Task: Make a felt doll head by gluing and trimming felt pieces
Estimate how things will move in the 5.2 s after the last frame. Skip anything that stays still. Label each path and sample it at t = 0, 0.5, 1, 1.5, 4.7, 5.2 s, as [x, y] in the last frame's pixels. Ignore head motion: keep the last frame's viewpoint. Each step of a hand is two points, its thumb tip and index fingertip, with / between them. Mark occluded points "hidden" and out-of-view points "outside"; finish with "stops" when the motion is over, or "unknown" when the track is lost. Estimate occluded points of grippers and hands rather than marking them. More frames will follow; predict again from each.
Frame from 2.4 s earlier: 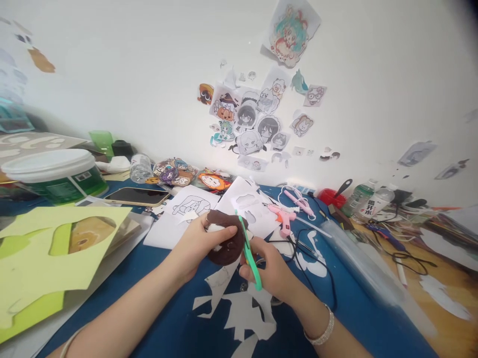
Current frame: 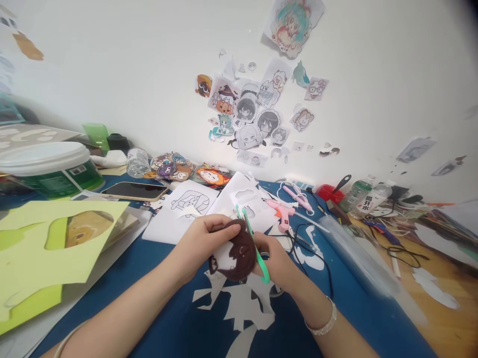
green scissors: [256, 249] [253, 239] [256, 234] [257, 248] hidden hidden
left hand: [244, 225]/[239, 237] [241, 222]/[240, 233] [244, 226]/[241, 236] [245, 229]/[239, 237] [246, 241]/[237, 240] [250, 235]/[240, 239]
right hand: [239, 262]/[242, 256] [242, 258]/[245, 256] [247, 250]/[257, 256] [240, 264]/[242, 258] unknown

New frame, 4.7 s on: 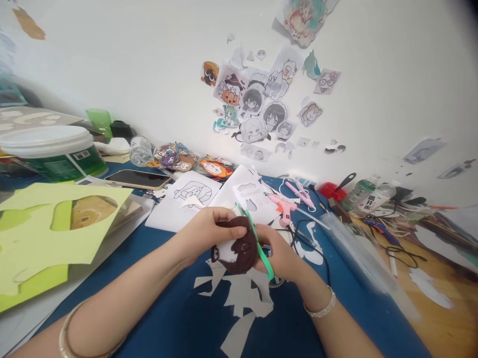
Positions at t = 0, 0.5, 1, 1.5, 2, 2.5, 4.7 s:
brown, white and black felt doll head: [235, 247] [240, 245] [245, 246] [242, 248] [241, 245] [236, 244] [227, 212]
green scissors: hidden hidden hidden [256, 227] [260, 232] [262, 239] [257, 211]
left hand: [248, 232]/[240, 230] [254, 226]/[243, 230] [252, 216]/[248, 227] [251, 218]/[248, 225] [250, 216]/[247, 223] [248, 232]/[246, 228] [215, 197]/[218, 194]

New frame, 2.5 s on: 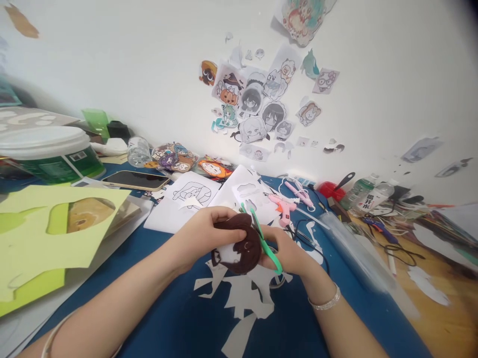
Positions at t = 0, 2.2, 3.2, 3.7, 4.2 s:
brown, white and black felt doll head: [237, 246] [227, 213] [252, 206] [251, 238] [240, 220]
green scissors: [263, 242] [258, 212] [287, 218] stops
left hand: [249, 233]/[246, 229] [215, 198]/[218, 194] [247, 226]/[244, 223] [243, 232]/[247, 221] [244, 213]/[239, 217]
right hand: [250, 258]/[258, 258] [259, 231]/[262, 219] [266, 210]/[262, 221] [251, 228]/[251, 241] [263, 215]/[262, 233]

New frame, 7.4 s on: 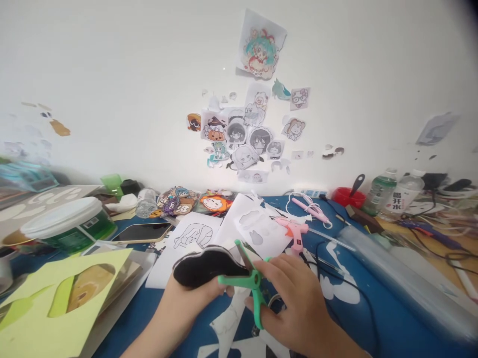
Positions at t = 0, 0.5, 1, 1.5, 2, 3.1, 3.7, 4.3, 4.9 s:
brown, white and black felt doll head: [209, 267] [210, 259] [209, 257] [208, 257] [209, 257] [214, 259] [215, 255] [217, 253] [206, 265]
green scissors: [253, 281] [252, 281] [251, 279] [252, 276] [251, 275] [252, 272] [253, 270] [259, 261] [254, 282]
left hand: [232, 273]/[227, 288] [233, 267]/[228, 282] [233, 264]/[228, 278] [233, 263]/[228, 278] [233, 264]/[229, 278] [238, 267]/[229, 283] [238, 265]/[231, 275] [233, 262]/[230, 272] [231, 276]/[229, 277]
right hand: [255, 292]/[254, 267] [256, 294]/[252, 272] [255, 295]/[252, 271] [257, 288]/[253, 271] [257, 289]/[253, 272] [255, 287]/[253, 265] [256, 284]/[253, 265] [257, 280]/[257, 259] [264, 288]/[254, 269]

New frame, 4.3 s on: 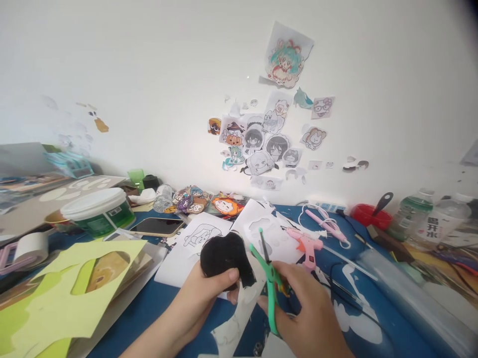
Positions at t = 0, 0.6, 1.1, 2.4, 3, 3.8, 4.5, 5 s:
brown, white and black felt doll head: [226, 257] [215, 268] [214, 267] [217, 260] stops
green scissors: [270, 271] [263, 294] [261, 298] [260, 291] [259, 297] [257, 294] [260, 293] [260, 289]
left hand: [243, 269]/[238, 279] [241, 284]/[237, 284] [236, 281]/[234, 283] [236, 276]/[235, 285] [238, 284]/[238, 287] [236, 281]/[237, 284] [243, 280]/[238, 284] [242, 277]/[238, 285]
right hand: [265, 291]/[267, 270] [272, 302]/[264, 280] [271, 303]/[261, 282] [274, 301]/[264, 283] [268, 312]/[261, 286] [269, 307]/[262, 288] [268, 304]/[263, 284] [275, 299]/[264, 285]

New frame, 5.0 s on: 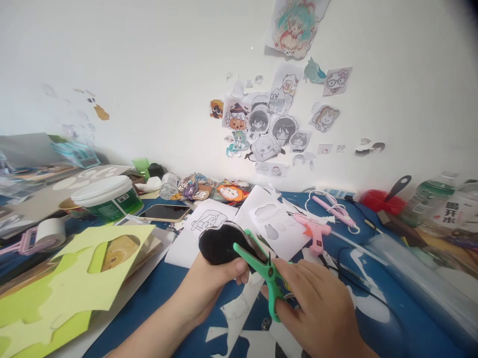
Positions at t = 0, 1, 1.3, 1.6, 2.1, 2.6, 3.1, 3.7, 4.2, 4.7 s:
left hand: [249, 260]/[245, 267] [252, 263]/[246, 267] [251, 263]/[244, 270] [254, 264]/[246, 267] [255, 265]/[248, 266] [252, 258]/[245, 260] [252, 263]/[244, 269] [253, 261]/[247, 267] [252, 261]/[249, 259] [258, 263]/[255, 265]
right hand: [284, 281]/[272, 267] [276, 280]/[273, 270] [273, 281]/[272, 266] [277, 282]/[275, 265] [272, 286]/[275, 265] [274, 281]/[272, 263] [278, 285]/[271, 264] [280, 281]/[271, 263] [283, 278]/[269, 258] [284, 276]/[271, 256]

